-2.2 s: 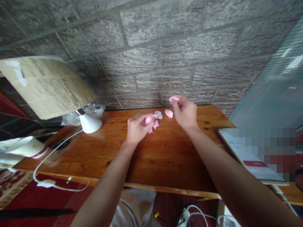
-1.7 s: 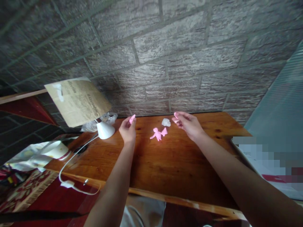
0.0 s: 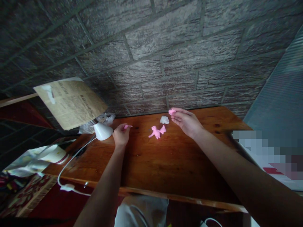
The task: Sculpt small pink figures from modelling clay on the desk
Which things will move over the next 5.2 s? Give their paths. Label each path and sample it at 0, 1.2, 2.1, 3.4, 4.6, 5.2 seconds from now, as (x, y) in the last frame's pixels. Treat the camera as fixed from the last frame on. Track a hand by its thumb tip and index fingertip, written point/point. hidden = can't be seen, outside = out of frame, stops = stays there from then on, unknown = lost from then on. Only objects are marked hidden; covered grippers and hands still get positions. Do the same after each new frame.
kneaded pink clay piece: (171, 112) (152, 127) (155, 126) hidden (156, 130) (157, 131)
left hand: (130, 125)/(130, 125) (152, 129)/(153, 120) (157, 133)/(155, 125) (158, 135)/(154, 132) (158, 134)/(156, 119) (162, 137)/(160, 125)
right hand: (170, 112)/(172, 109) (152, 128)/(151, 129) (151, 128)/(153, 129) (151, 131)/(153, 134) (153, 129)/(154, 129) (152, 131)/(153, 132)

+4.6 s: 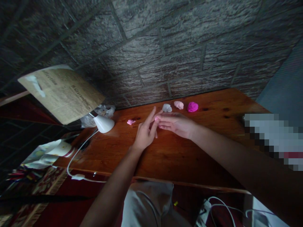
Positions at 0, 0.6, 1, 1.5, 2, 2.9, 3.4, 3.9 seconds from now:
kneaded pink clay piece: (157, 119) (159, 119) (156, 120) (157, 121) (153, 124) (159, 125) (154, 132) (160, 131)
left hand: (160, 123)/(157, 107) (164, 126)/(161, 113) (161, 124)/(160, 116) (163, 125)/(159, 116) (161, 124)/(158, 113) (165, 130)/(164, 116) (165, 136)/(162, 121) (163, 140)/(167, 124)
right hand: (155, 117)/(156, 118) (154, 120)/(154, 121) (152, 120)/(153, 122) (152, 119)/(153, 120) (152, 121)/(152, 121) (156, 124)/(154, 123) (156, 130)/(154, 132) (156, 126)/(146, 133)

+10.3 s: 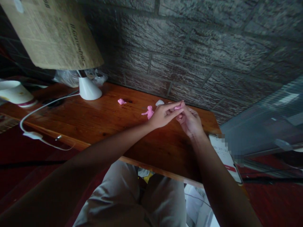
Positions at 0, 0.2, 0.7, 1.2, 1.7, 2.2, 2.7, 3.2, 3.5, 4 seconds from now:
kneaded pink clay piece: (178, 108) (178, 108) (179, 114) (179, 112) (180, 109) (180, 109) (182, 109) (180, 109) (178, 107) (176, 109)
left hand: (182, 111)/(184, 103) (180, 109)/(183, 105) (180, 111)/(185, 113) (182, 116)/(184, 114) (180, 112)/(187, 104) (184, 114)/(186, 109) (182, 111)/(186, 106) (183, 113)/(185, 108) (180, 109)/(182, 108) (179, 111)/(182, 111)
right hand: (182, 102)/(177, 109) (183, 102)/(176, 114) (183, 103)/(180, 122) (187, 101)/(180, 121) (188, 101)/(179, 119) (186, 101)/(178, 118) (188, 101)/(177, 118) (186, 101)/(177, 119) (185, 100)/(172, 113) (178, 103)/(175, 112)

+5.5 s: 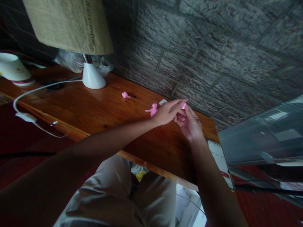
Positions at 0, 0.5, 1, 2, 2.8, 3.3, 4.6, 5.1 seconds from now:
left hand: (184, 105)/(188, 100) (185, 106)/(189, 102) (187, 108)/(188, 102) (189, 108)/(187, 114) (189, 106)/(185, 112) (188, 112)/(185, 116) stops
right hand: (185, 105)/(181, 106) (182, 107)/(179, 107) (184, 107)/(180, 110) (188, 105)/(185, 107) (187, 105)/(184, 108) (188, 105)/(187, 113) (191, 103)/(185, 112) (191, 104)/(188, 115)

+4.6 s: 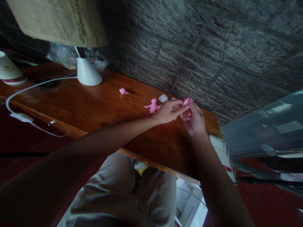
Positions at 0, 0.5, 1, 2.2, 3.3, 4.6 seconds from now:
left hand: (192, 107)/(187, 112) (190, 106)/(186, 111) (189, 104)/(185, 110) (187, 100)/(185, 107) (187, 100)/(185, 100) (186, 101)/(183, 103)
right hand: (192, 96)/(186, 106) (193, 96)/(190, 109) (192, 97)/(190, 110) (187, 100)/(184, 100) (182, 101)/(179, 102) (190, 97)/(184, 101)

